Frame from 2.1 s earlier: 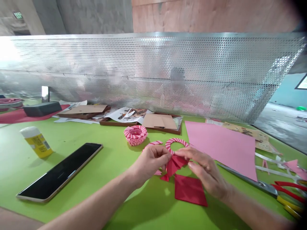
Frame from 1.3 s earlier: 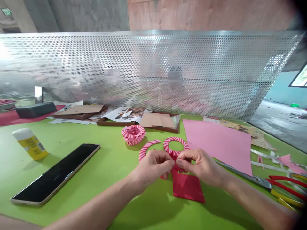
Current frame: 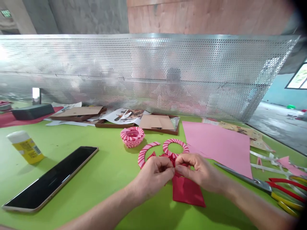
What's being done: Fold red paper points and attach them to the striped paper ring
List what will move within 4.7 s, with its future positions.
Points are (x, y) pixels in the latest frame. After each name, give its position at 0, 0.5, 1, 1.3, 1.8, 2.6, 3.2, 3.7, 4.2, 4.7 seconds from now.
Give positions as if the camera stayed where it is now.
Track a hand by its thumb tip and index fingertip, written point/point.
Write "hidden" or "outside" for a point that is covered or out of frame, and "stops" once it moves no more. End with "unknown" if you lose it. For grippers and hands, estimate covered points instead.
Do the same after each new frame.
folded red paper point: (174, 165) (178, 166) (171, 157) (173, 157) (174, 157) (176, 158) (172, 158) (167, 158) stops
left hand: (174, 171)/(173, 180) (177, 170)/(172, 180) (169, 155)/(169, 165) (174, 158)/(171, 169) (177, 163)/(174, 171) (183, 168)/(184, 167) (174, 156)/(179, 161) (170, 155)/(175, 163) (173, 156)/(174, 165) (174, 158)/(173, 166)
right hand: (176, 168)/(182, 176) (179, 165)/(186, 173) (176, 160)/(172, 147) (178, 161)/(176, 142) (181, 157)/(179, 139) (185, 158)/(177, 155) (183, 166)/(175, 161) (183, 166)/(177, 163) (182, 168)/(177, 167) (178, 164)/(176, 167)

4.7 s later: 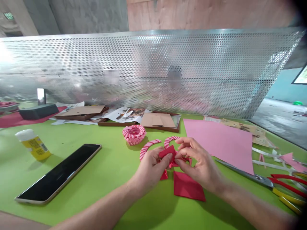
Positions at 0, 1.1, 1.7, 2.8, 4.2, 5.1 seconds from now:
left hand: (174, 154)/(174, 162) (168, 147)/(173, 153) (173, 152)/(176, 157) (173, 153)/(179, 159) (172, 152)/(172, 159) (169, 147)/(172, 152)
right hand: (178, 160)/(176, 163) (181, 151)/(178, 144) (182, 162)/(176, 160) (181, 159)/(178, 161) (183, 148)/(177, 160) (182, 152)/(185, 160)

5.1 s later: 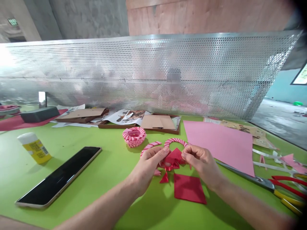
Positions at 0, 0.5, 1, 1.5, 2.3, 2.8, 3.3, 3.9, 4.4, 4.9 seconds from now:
folded red paper point: (174, 157) (173, 155) (175, 155) (177, 155) (178, 152) (179, 153) (180, 155) (174, 159) stops
left hand: (169, 149)/(172, 154) (172, 153)/(170, 160) (175, 156)/(173, 165) (175, 157)/(173, 167) (175, 155)/(173, 164) (175, 158)/(175, 166) (177, 158)/(175, 164) (173, 161)/(172, 166) (171, 165)/(171, 167) (174, 160)/(172, 165)
right hand: (183, 154)/(186, 162) (184, 153)/(181, 147) (177, 165)/(173, 164) (179, 167)/(175, 165) (178, 162)/(177, 165) (177, 159)/(185, 156) (173, 159)/(179, 140) (181, 164)/(175, 162) (181, 169)/(176, 168) (176, 162)/(175, 165)

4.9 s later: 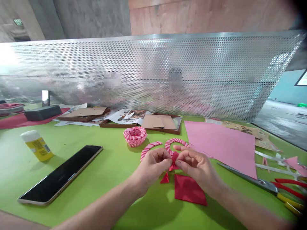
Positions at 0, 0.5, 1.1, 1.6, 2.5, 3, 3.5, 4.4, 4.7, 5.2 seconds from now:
left hand: (174, 160)/(173, 165) (175, 160)/(178, 162) (176, 157)/(172, 158) (179, 161)/(176, 156) (173, 154)/(170, 159) (175, 157)/(176, 162) (177, 158)/(175, 163) (177, 157)/(176, 167) (180, 161)/(175, 173) (178, 163)/(177, 174)
right hand: (177, 162)/(176, 165) (180, 157)/(180, 160) (178, 160)/(179, 163) (180, 154)/(184, 146) (179, 154)/(178, 161) (177, 157)/(177, 164) (175, 161)/(180, 170) (179, 157)/(178, 162) (176, 160)/(176, 163) (179, 160)/(178, 161)

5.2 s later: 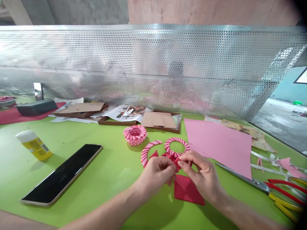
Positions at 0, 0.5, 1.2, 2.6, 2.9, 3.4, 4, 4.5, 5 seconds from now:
folded red paper point: (176, 164) (175, 159) (181, 161) outside outside outside (186, 166) stops
left hand: (179, 167)/(178, 177) (175, 158)/(178, 171) (177, 165)/(186, 164) outside outside outside (184, 166)/(187, 172) (185, 168)/(185, 177) (185, 168)/(183, 176)
right hand: (180, 164)/(179, 165) (185, 169)/(175, 160) (185, 164)/(180, 161) outside unknown

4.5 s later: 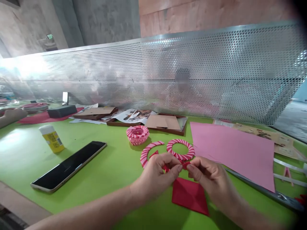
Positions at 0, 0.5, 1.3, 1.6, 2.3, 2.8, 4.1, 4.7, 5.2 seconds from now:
folded red paper point: (185, 165) (186, 163) (183, 166) (186, 167) (169, 148) hidden hidden hidden hidden
stack of red paper sheets: (189, 196) (189, 196) (189, 196) (189, 196) (189, 196) (189, 196) (189, 170) (192, 175) (206, 210)
single red paper sheet: hidden hidden hidden hidden hidden hidden hidden (210, 148) (200, 152)
left hand: (182, 166)/(182, 176) (182, 166)/(180, 175) (183, 169)/(180, 179) (184, 169)/(180, 178) (168, 148)/(165, 157) (166, 147)/(163, 154) (185, 165)/(181, 174) (182, 166)/(178, 178) (191, 181)/(183, 179)
right hand: (187, 166)/(189, 177) (192, 162)/(195, 174) (188, 173)/(188, 182) (188, 169)/(192, 181) (199, 155)/(192, 154) (198, 157)/(193, 156) (194, 170)/(191, 169) (219, 147)/(210, 146) (213, 149)/(209, 161)

